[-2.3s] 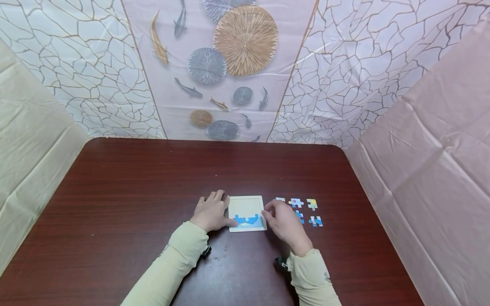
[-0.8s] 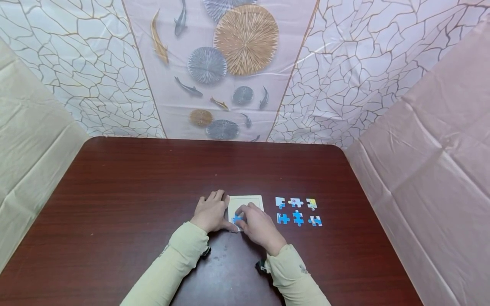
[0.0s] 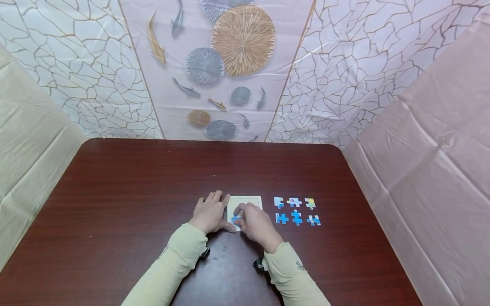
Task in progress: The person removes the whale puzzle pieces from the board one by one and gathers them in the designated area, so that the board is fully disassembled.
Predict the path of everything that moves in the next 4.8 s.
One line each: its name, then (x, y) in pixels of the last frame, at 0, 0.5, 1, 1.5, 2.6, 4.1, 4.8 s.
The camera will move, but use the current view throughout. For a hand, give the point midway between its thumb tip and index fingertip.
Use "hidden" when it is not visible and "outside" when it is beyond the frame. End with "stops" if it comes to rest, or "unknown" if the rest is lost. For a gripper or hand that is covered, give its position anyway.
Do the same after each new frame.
blue and white corner puzzle piece: (236, 221) (236, 221) (235, 221) (234, 220) (235, 220) (237, 219) (263, 220)
right hand: (240, 217) (240, 218) (239, 218) (241, 219) (240, 219) (243, 219) (267, 219)

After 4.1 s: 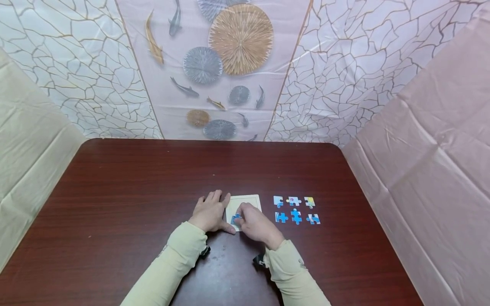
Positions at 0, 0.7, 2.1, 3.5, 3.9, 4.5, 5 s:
blue and white corner puzzle piece: (237, 218) (263, 219) (282, 236) stops
right hand: (242, 218) (266, 219) (288, 232) stops

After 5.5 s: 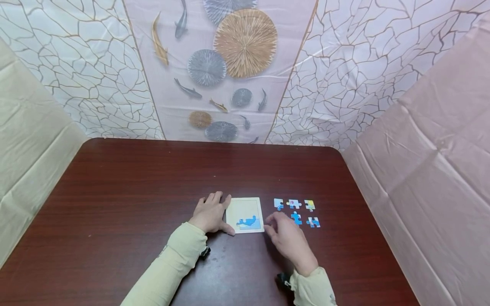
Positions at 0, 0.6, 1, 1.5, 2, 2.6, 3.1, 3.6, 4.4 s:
right hand: (270, 224) (246, 221) (245, 223) (246, 223) (246, 223) (246, 223) (246, 222) (245, 224) (246, 226)

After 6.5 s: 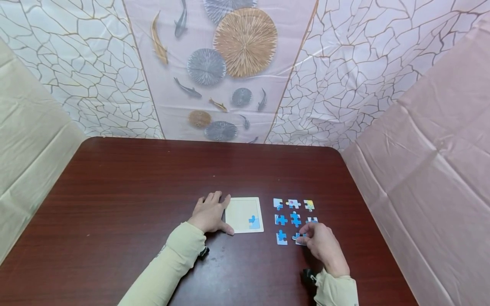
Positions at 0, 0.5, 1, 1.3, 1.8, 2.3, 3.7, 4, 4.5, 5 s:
right hand: (306, 237) (304, 237) (305, 237) (305, 237) (303, 237) (302, 235) (255, 222) stops

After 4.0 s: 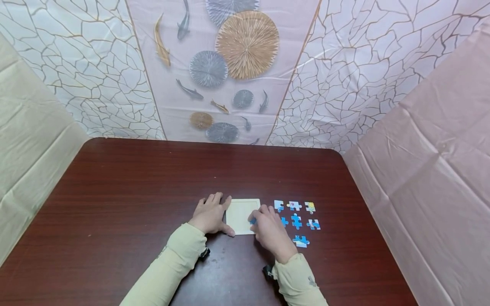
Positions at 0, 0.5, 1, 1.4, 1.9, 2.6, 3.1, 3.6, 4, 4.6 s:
blue corner puzzle piece: (253, 222) (253, 222) (254, 222) (255, 223) (260, 221) (323, 234) (324, 241) (320, 241) stops
right hand: (255, 224) (256, 224) (256, 225) (256, 225) (263, 221) (326, 232) (329, 241) stops

